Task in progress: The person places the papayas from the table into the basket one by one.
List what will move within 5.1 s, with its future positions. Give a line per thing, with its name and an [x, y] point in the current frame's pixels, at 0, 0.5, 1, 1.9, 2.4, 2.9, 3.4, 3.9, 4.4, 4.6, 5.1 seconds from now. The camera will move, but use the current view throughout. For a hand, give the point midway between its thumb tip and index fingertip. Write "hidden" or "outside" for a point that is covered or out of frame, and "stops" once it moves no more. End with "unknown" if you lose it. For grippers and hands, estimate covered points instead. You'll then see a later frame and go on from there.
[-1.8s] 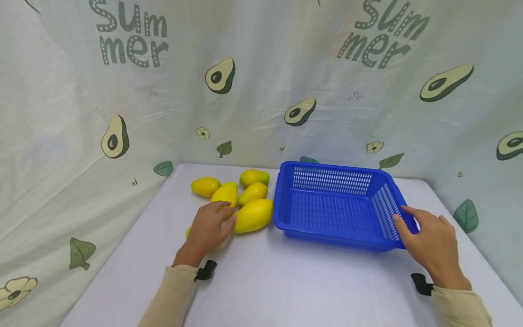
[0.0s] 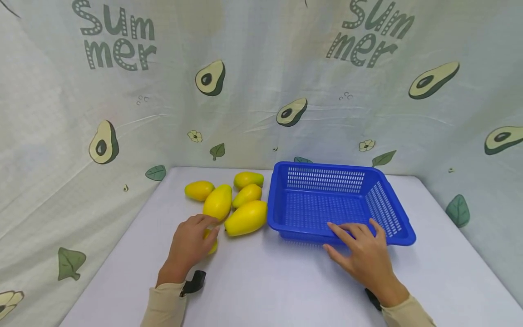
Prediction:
small yellow papaya: [206, 243] [206, 243] [203, 243] [204, 243] [206, 241] [207, 238] [209, 234] [208, 231] [213, 226] [217, 226] [226, 221]
blue plastic basket: [336, 203] [335, 199] [334, 195] [335, 191] stops
left hand: [216, 229] [213, 229] [212, 233] [214, 236] [211, 243] [211, 240] [212, 234] [209, 228] [214, 223] [218, 220] [226, 213]
right hand: [330, 239] [330, 233] [332, 225] [331, 218] [334, 219] [331, 222] stops

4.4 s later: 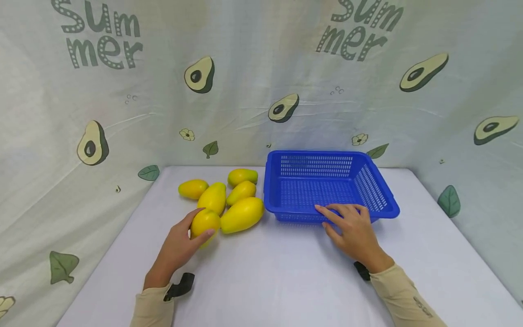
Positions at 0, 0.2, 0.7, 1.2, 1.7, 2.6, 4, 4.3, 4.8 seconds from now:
small yellow papaya: [205, 225] [209, 225] [218, 220] [228, 209] [237, 199] [248, 173] [284, 159] [286, 155] [284, 151]
left hand: [207, 221] [211, 219] [218, 211] [227, 199] [238, 188] [251, 165] [293, 151] [295, 147] [292, 143]

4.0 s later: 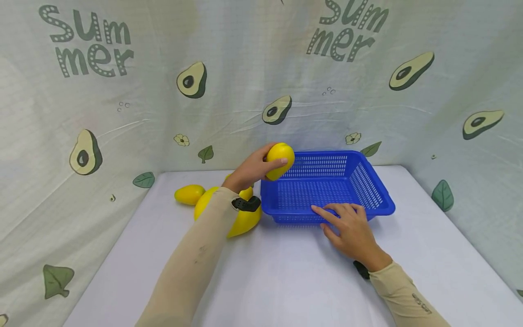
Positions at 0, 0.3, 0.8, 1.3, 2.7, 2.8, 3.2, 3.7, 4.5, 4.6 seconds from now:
small yellow papaya: [279, 161] [281, 156] [279, 152] [282, 148] [300, 151] [301, 151] [303, 153] [311, 153] [325, 152] [328, 153]
left hand: [288, 152] [289, 148] [287, 145] [290, 141] [308, 146] [309, 146] [312, 149] [320, 150] [333, 152] [336, 153]

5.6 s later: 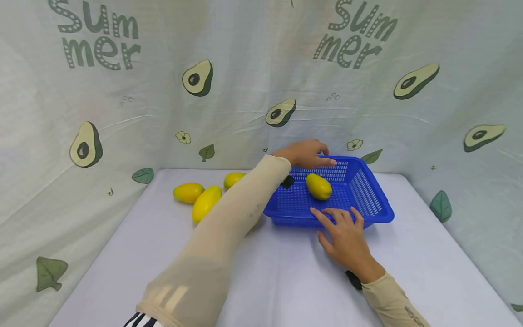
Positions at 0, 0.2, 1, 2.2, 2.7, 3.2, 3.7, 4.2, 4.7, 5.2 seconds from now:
left hand: [335, 161] [318, 157] [283, 168] [256, 203] [245, 207] [244, 211] [244, 214] [244, 217] stops

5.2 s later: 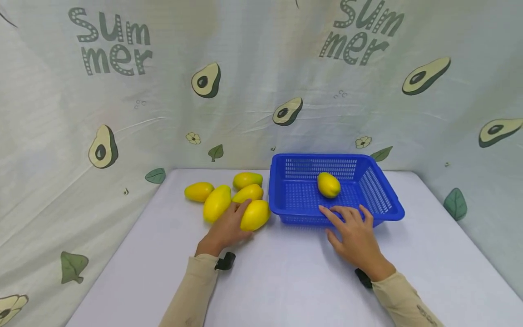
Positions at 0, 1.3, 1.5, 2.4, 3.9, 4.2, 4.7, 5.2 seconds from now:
large yellow papaya: [253, 216] [253, 217] [252, 216] [251, 212] [250, 185] [253, 175] [260, 165] [271, 165]
left hand: [253, 219] [252, 218] [251, 218] [250, 214] [248, 184] [252, 174] [260, 164] [270, 165]

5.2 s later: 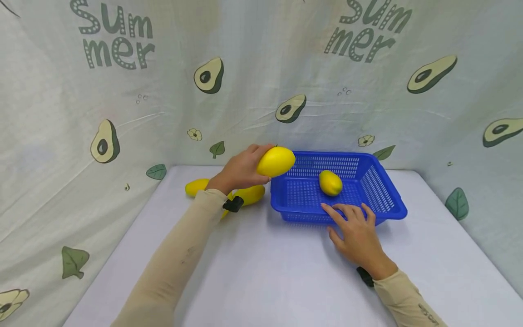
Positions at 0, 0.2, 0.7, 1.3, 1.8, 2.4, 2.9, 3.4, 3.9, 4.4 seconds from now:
large yellow papaya: [275, 163] [278, 164] [288, 163] [296, 160] [300, 157] [306, 155] [310, 154] [309, 160] [328, 199] [328, 199]
left hand: [273, 162] [278, 163] [289, 162] [296, 159] [301, 157] [309, 155] [313, 153] [315, 144] [310, 150] [305, 152]

